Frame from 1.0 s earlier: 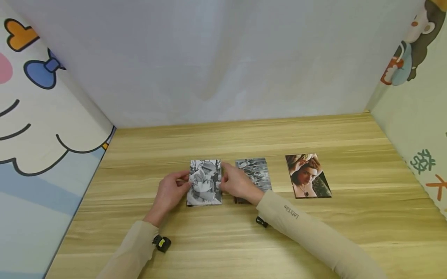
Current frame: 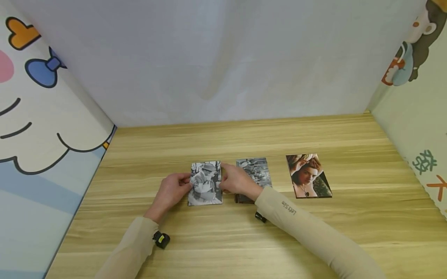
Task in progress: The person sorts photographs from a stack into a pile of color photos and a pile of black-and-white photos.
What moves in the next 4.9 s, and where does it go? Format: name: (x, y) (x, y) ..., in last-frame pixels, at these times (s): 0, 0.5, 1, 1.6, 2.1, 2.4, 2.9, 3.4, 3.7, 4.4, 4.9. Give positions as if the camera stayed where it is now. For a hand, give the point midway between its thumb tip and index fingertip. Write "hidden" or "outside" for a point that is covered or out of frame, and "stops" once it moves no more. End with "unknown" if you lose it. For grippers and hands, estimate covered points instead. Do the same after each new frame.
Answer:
left hand: (190, 177) (190, 178) (189, 177) (191, 170) (198, 169) (205, 169) (218, 166) (230, 166) (235, 169) (240, 169) (240, 170)
right hand: (219, 172) (218, 172) (218, 172) (224, 168) (235, 166) (247, 164) (261, 161) (267, 160) (266, 161) (262, 164) (261, 168)

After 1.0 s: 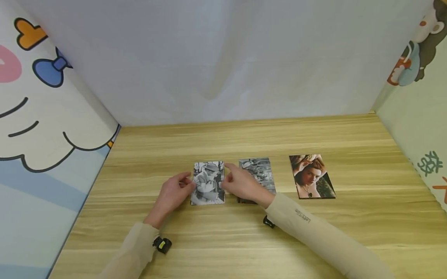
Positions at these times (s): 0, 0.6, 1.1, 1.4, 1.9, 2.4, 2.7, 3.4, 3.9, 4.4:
left hand: (191, 176) (193, 169) (201, 168) (207, 169) (220, 166) (233, 166) (238, 168) (243, 169) stops
right hand: (220, 171) (226, 168) (238, 166) (249, 163) (264, 161) (269, 160) (269, 162) (265, 164) (264, 168) (264, 168)

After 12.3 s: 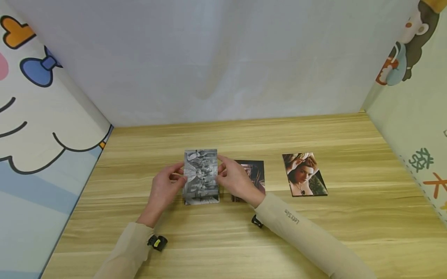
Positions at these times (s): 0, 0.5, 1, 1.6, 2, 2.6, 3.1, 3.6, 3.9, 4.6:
left hand: (184, 168) (186, 172) (186, 175) (187, 177) (186, 175) (195, 166) (212, 169) (227, 172) (232, 172) (234, 174)
right hand: (214, 164) (215, 166) (215, 170) (215, 170) (215, 171) (226, 168) (243, 170) (254, 170) stops

